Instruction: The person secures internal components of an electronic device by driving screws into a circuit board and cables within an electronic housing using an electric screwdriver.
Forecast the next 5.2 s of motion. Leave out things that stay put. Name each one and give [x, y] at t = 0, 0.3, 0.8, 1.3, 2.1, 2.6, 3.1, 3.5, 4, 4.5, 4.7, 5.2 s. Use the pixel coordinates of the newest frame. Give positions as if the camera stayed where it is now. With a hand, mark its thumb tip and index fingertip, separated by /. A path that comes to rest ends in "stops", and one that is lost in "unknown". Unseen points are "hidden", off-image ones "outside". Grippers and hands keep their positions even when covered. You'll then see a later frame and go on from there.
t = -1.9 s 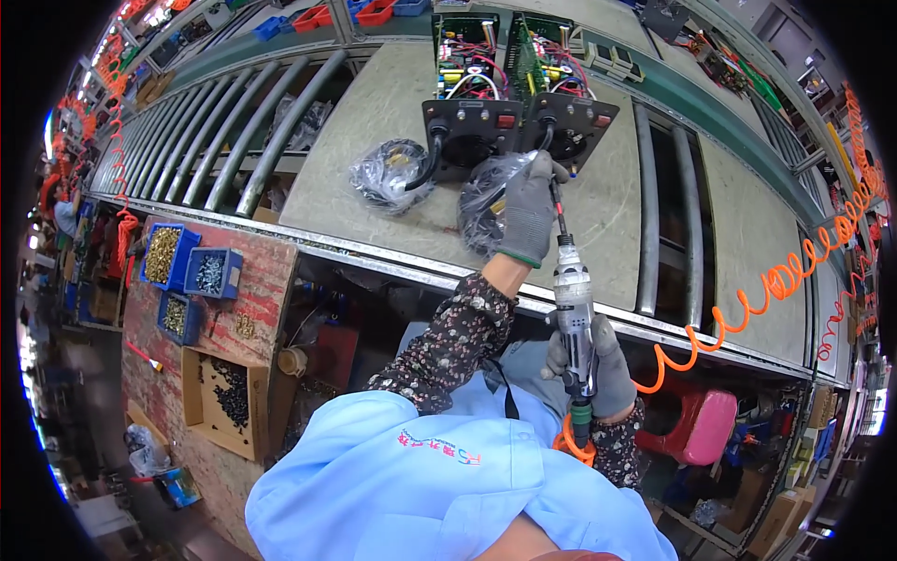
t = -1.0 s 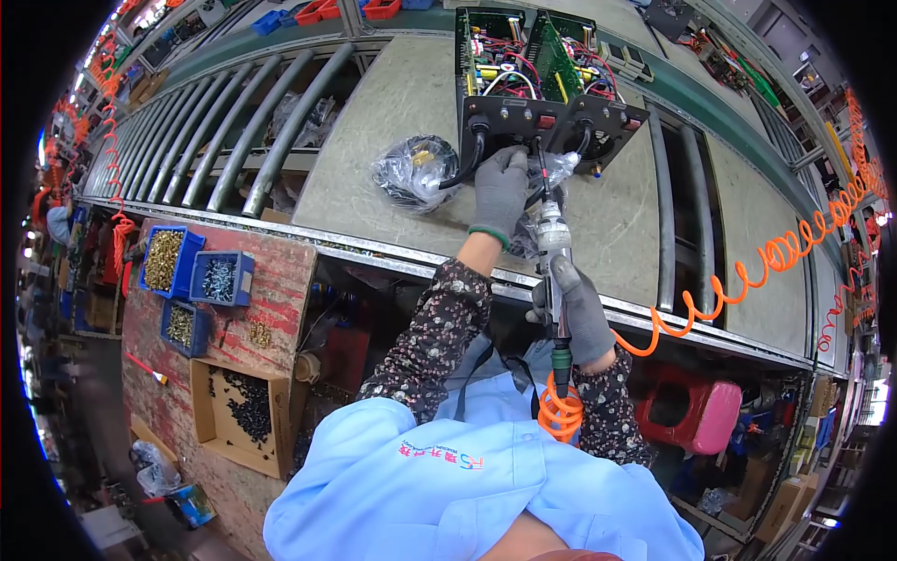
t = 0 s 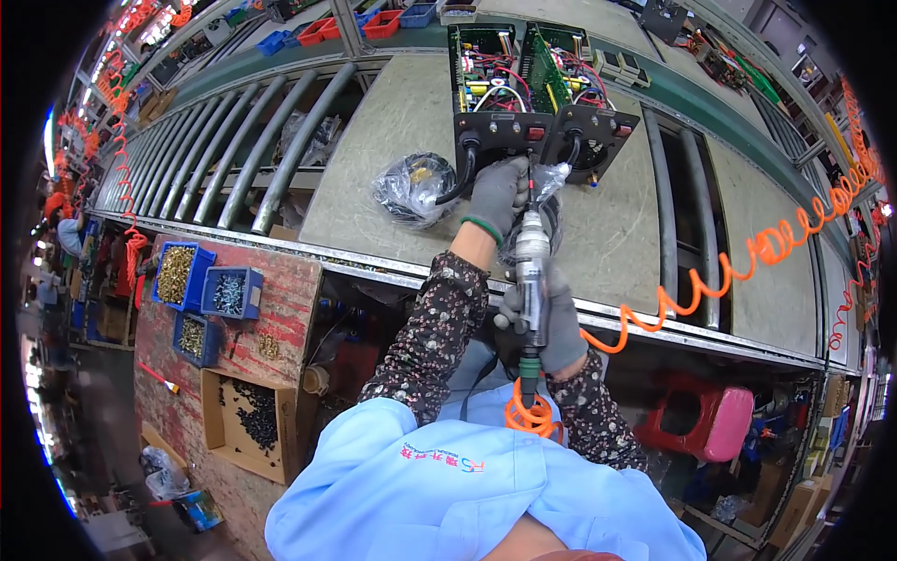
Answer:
silver power screwdriver with orange coiled hose: [531, 269] [540, 265] [540, 266] [545, 267] [545, 289] [598, 299] [599, 295] [581, 307] [541, 324] [532, 324] [531, 334] [559, 329]
left hand: [524, 159]/[522, 167] [523, 157]/[530, 160] [524, 155]/[523, 163] [518, 148]/[525, 150] [493, 175]/[506, 178] [227, 238]/[232, 251] [415, 231]/[426, 219] [460, 244]/[467, 240] [462, 222]/[477, 213] [476, 219]/[481, 205] [476, 229]/[479, 216] [518, 216]/[525, 191]
right hand: [558, 261]/[514, 277] [549, 260]/[523, 280] [580, 255]/[523, 268] [581, 255]/[525, 273] [582, 279]/[529, 301] [615, 291]/[579, 297] [613, 291]/[587, 299] [601, 303]/[569, 294] [562, 347]/[536, 333] [545, 354]/[533, 341] [534, 358]/[526, 349] [581, 351]/[545, 339]

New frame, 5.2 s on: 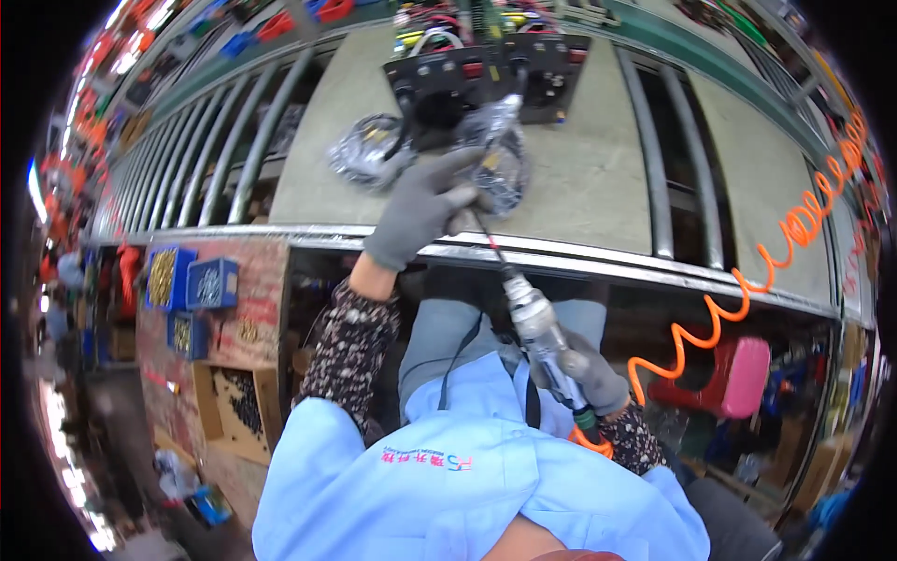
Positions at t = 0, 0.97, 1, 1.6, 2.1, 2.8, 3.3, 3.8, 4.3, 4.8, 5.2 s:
silver power screwdriver with orange coiled hose: [538, 328] [553, 310] [553, 309] [591, 204] [589, 192] [595, 186] [596, 180] [598, 208] [526, 298] [511, 311] [511, 314]
left hand: [471, 190]/[479, 157] [499, 162]/[523, 138] [501, 159]/[525, 135] [480, 181]/[497, 174] [477, 208]/[496, 189] [482, 208]/[497, 195] [483, 214]/[492, 210] [452, 187]/[458, 173] [438, 176]/[439, 158] [420, 186]/[418, 171] [430, 202]/[427, 189]
right hand: [565, 358]/[524, 338] [574, 352]/[537, 314] [574, 351]/[537, 312] [582, 222]/[578, 218] [582, 205]/[577, 206] [585, 200]/[583, 201] [595, 178]/[586, 197] [586, 228]/[579, 219] [519, 337]/[520, 311] [503, 343]/[501, 326] [509, 351]/[502, 340]

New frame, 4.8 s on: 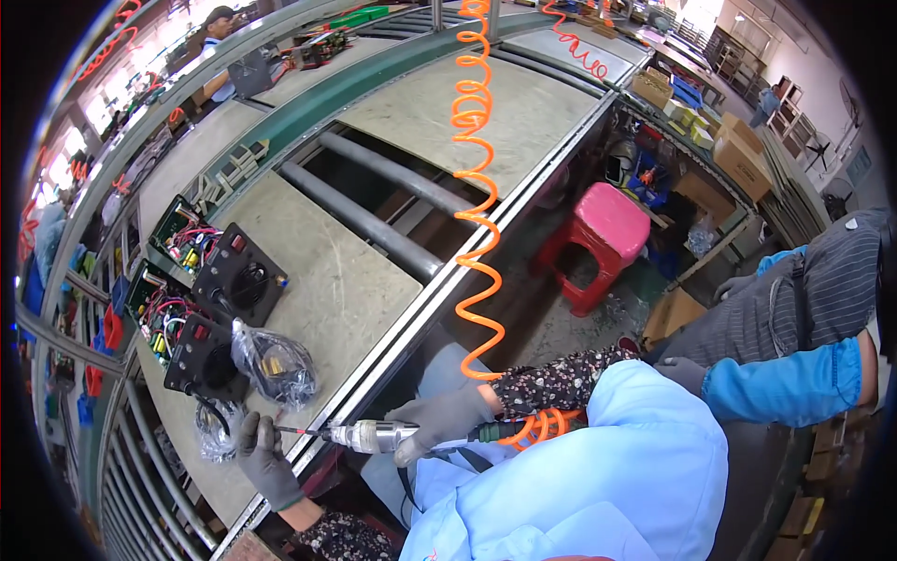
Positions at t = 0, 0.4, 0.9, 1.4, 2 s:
silver power screwdriver with orange coiled hose: [385, 436] [387, 438] [391, 433] [374, 428] [316, 385]
left hand: [260, 420]/[250, 411] [274, 425]/[265, 418] [273, 419]/[247, 394] [247, 397]/[250, 387] [244, 347]/[236, 340]
right hand: [400, 463]/[398, 447] [408, 463]/[407, 454] [424, 460]/[406, 441] [408, 450]/[388, 437] [324, 403]/[332, 399]

